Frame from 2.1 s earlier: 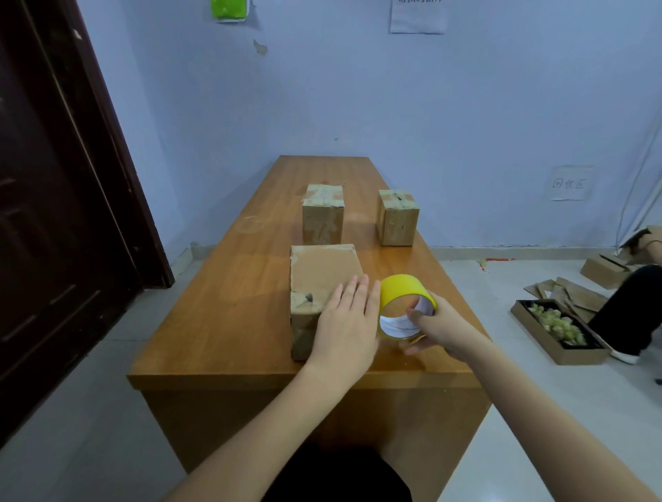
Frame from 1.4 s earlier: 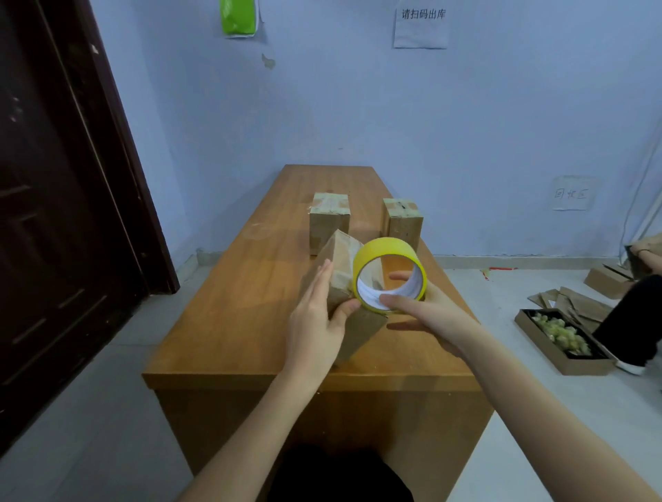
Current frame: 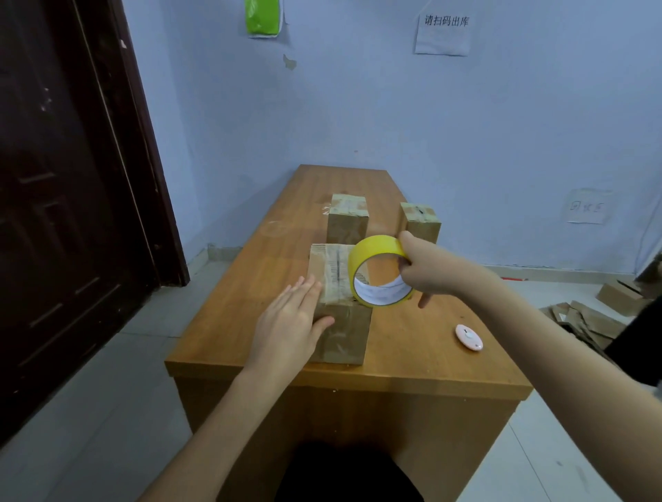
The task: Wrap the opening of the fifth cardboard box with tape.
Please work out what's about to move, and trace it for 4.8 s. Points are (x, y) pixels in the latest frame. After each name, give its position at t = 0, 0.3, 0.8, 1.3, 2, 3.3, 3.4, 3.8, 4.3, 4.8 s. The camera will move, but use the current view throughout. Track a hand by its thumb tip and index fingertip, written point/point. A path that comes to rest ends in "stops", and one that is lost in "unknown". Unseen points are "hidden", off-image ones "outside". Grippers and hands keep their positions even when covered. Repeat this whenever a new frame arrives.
yellow tape roll: (381, 270) (381, 270) (410, 298) (402, 307) (396, 287) (340, 276) (341, 277) (380, 280) (381, 279) (375, 277)
cardboard box with a torn corner: (338, 302) (341, 301) (341, 301) (343, 300) (335, 286) (339, 308) stops
left hand: (337, 313)/(323, 272) (364, 316)/(345, 269) (355, 330)/(335, 292) (375, 314)/(361, 255) (359, 309)/(358, 272) (321, 332)/(306, 300) (323, 339)/(308, 306) (334, 315)/(320, 279) (324, 331)/(316, 289) (325, 335)/(317, 292)
right hand: (402, 262)/(399, 259) (402, 260)/(395, 251) (431, 285)/(425, 279) (423, 302)/(419, 291) (382, 301)/(386, 287) (354, 279)/(360, 273) (359, 277)/(361, 273) (397, 276)/(396, 271) (380, 288)/(373, 288) (391, 278)/(388, 279)

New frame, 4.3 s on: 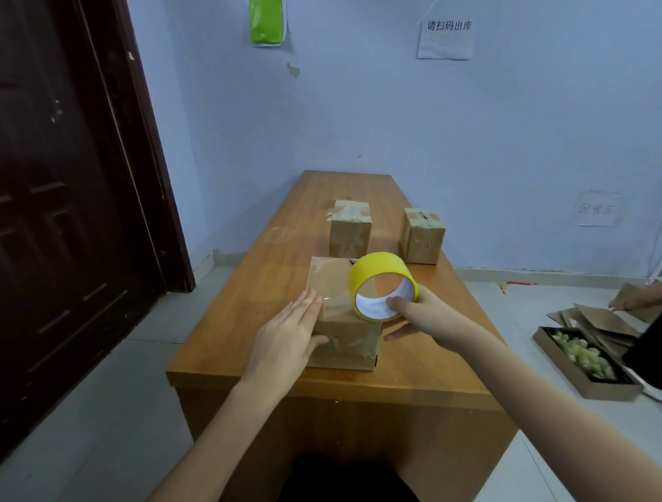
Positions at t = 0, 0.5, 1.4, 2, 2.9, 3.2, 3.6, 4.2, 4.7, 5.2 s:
yellow tape roll: (383, 287) (377, 285) (414, 318) (413, 316) (409, 301) (402, 284) (364, 264) (369, 274) (366, 269) (385, 260)
cardboard box with a torn corner: (343, 313) (343, 312) (346, 311) (344, 310) (341, 301) (348, 300) (356, 299) (354, 309) stops
left hand: (325, 341)/(317, 297) (327, 345)/(318, 301) (374, 330)/(363, 282) (367, 324)/(353, 278) (390, 318)/(380, 270) (379, 308)/(365, 263) (352, 298)/(334, 268) (345, 314)/(327, 282) (341, 330)/(334, 302) (342, 323)/(341, 288)
right hand: (382, 297)/(375, 297) (393, 286)/(390, 287) (431, 316)/(432, 317) (431, 314)/(432, 313) (421, 300)/(430, 297) (392, 293)/(398, 276) (379, 267)/(377, 266) (386, 278)/(380, 276) (387, 267)/(378, 262) (405, 255)/(397, 254)

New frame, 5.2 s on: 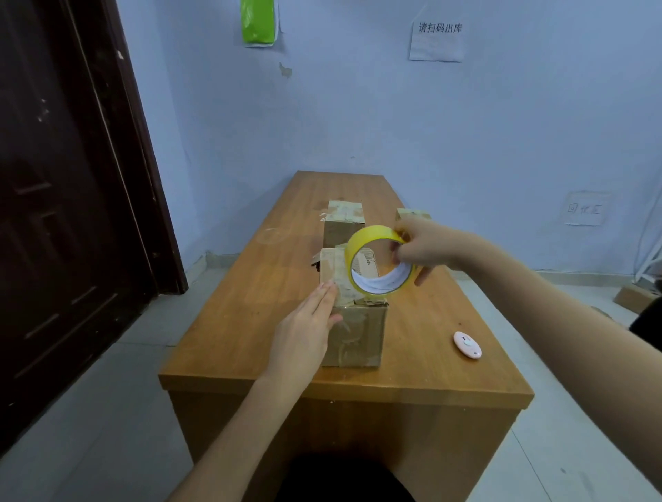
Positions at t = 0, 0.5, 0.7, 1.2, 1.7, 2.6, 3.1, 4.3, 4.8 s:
yellow tape roll: (379, 260) (353, 251) (357, 253) (372, 244) (380, 249) (383, 255) (394, 263) (419, 274) (448, 281)
cardboard box with a torn corner: (352, 306) (354, 301) (362, 302) (378, 307) (380, 305) (372, 305) (376, 308) stops
left hand: (337, 323)/(335, 289) (349, 305)/(337, 286) (366, 288)/(346, 285) (387, 292)/(357, 279) (433, 337)/(448, 314) (388, 312)/(378, 289) (366, 309)/(352, 268) (385, 318)/(376, 276) (387, 317)/(380, 273)
right hand: (398, 255)/(391, 255) (375, 236)/(369, 237) (379, 244)/(373, 246) (391, 229)/(394, 231) (396, 236)/(398, 241) (400, 244)/(401, 249) (410, 252)/(409, 254) (414, 288)/(416, 272) (468, 289)/(453, 283)

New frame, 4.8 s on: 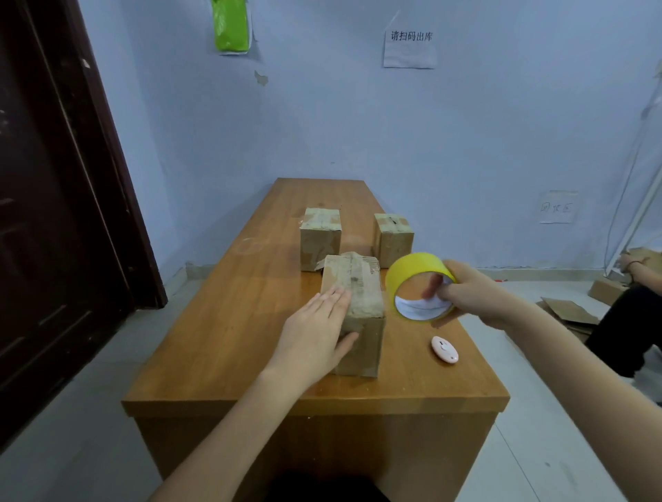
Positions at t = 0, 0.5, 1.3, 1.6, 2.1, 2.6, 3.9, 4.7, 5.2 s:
yellow tape roll: (421, 287) (418, 313) (405, 295) (379, 287) (362, 286) (336, 299) (409, 303) (412, 314) (426, 335)
cardboard box with a torn corner: (352, 315) (353, 314) (346, 305) (336, 297) (343, 314) (334, 329) (341, 324) stops
left hand: (360, 327)/(352, 282) (370, 324)/(361, 275) (377, 314)/(364, 269) (348, 315)/(332, 273) (326, 322)/(314, 282) (311, 341)/(307, 314) (343, 352)/(333, 307) (348, 348)/(349, 306) (350, 344)/(352, 299)
right hand: (440, 294)/(425, 289) (427, 329)/(413, 321) (407, 304)/(416, 289) (365, 296)/(363, 290) (378, 288)/(375, 287) (352, 301)/(356, 295) (428, 299)/(420, 286) (411, 317)/(411, 322) (438, 336)/(436, 342)

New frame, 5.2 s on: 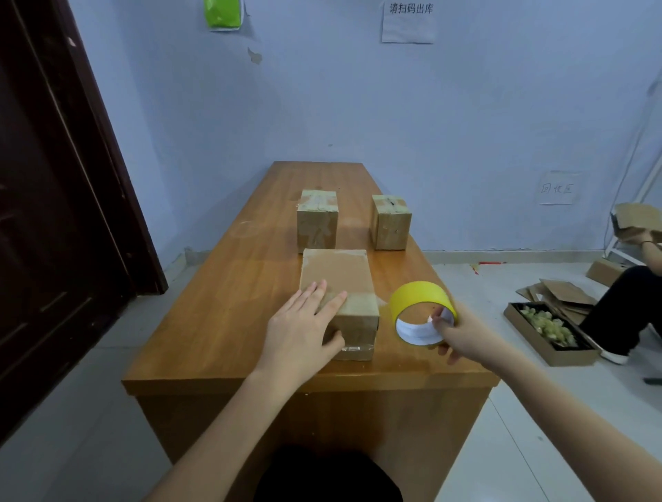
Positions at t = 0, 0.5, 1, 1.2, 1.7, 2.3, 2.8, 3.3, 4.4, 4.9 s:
yellow tape roll: (422, 314) (406, 318) (404, 319) (406, 319) (391, 272) (337, 270) (340, 271) (360, 274) (369, 324) (369, 324)
cardboard box with a torn corner: (338, 303) (335, 301) (337, 302) (337, 300) (332, 281) (308, 304) stops
left hand: (346, 322)/(347, 279) (366, 317)/(380, 284) (368, 320)/(350, 271) (368, 316)/(389, 278) (349, 294)/(348, 256) (296, 315)/(281, 288) (314, 319)/(297, 290) (315, 331)/(295, 290) (315, 336)/(294, 301) (323, 319)/(301, 287)
right hand: (434, 315)/(432, 320) (419, 318)/(419, 323) (416, 318)/(417, 322) (417, 321)/(417, 324) (373, 288)/(380, 275) (349, 268)/(345, 269) (348, 275)/(347, 271) (368, 286)/(365, 277) (379, 333)/(376, 335) (377, 333)/(377, 337)

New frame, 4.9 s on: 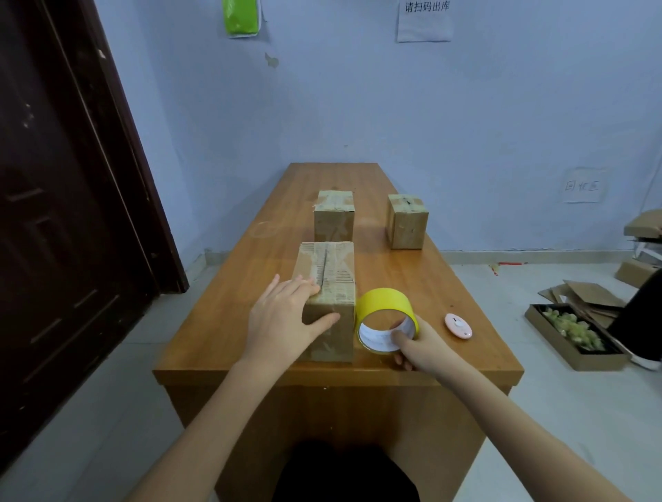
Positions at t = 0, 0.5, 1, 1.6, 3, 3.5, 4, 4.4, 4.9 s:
yellow tape roll: (386, 321) (384, 320) (395, 291) (337, 278) (399, 284) (420, 310) (416, 320) (416, 320) (417, 312)
cardboard box with a torn corner: (326, 300) (323, 296) (336, 274) (337, 310) (340, 308) (344, 307) (342, 307) stops
left hand: (341, 314)/(320, 283) (352, 327)/(351, 279) (352, 305)/(343, 264) (309, 338)/(296, 306) (336, 331)/(321, 294) (337, 330)/(326, 298) (351, 342)/(354, 304) (339, 330)/(329, 287) (379, 339)/(375, 299)
right hand: (394, 330)/(394, 334) (393, 330)/(392, 333) (377, 309)/(374, 297) (351, 281)/(355, 281) (402, 295)/(394, 295) (441, 308)/(437, 316) (427, 326)/(425, 332) (428, 325)/(425, 332) (413, 323)/(411, 325)

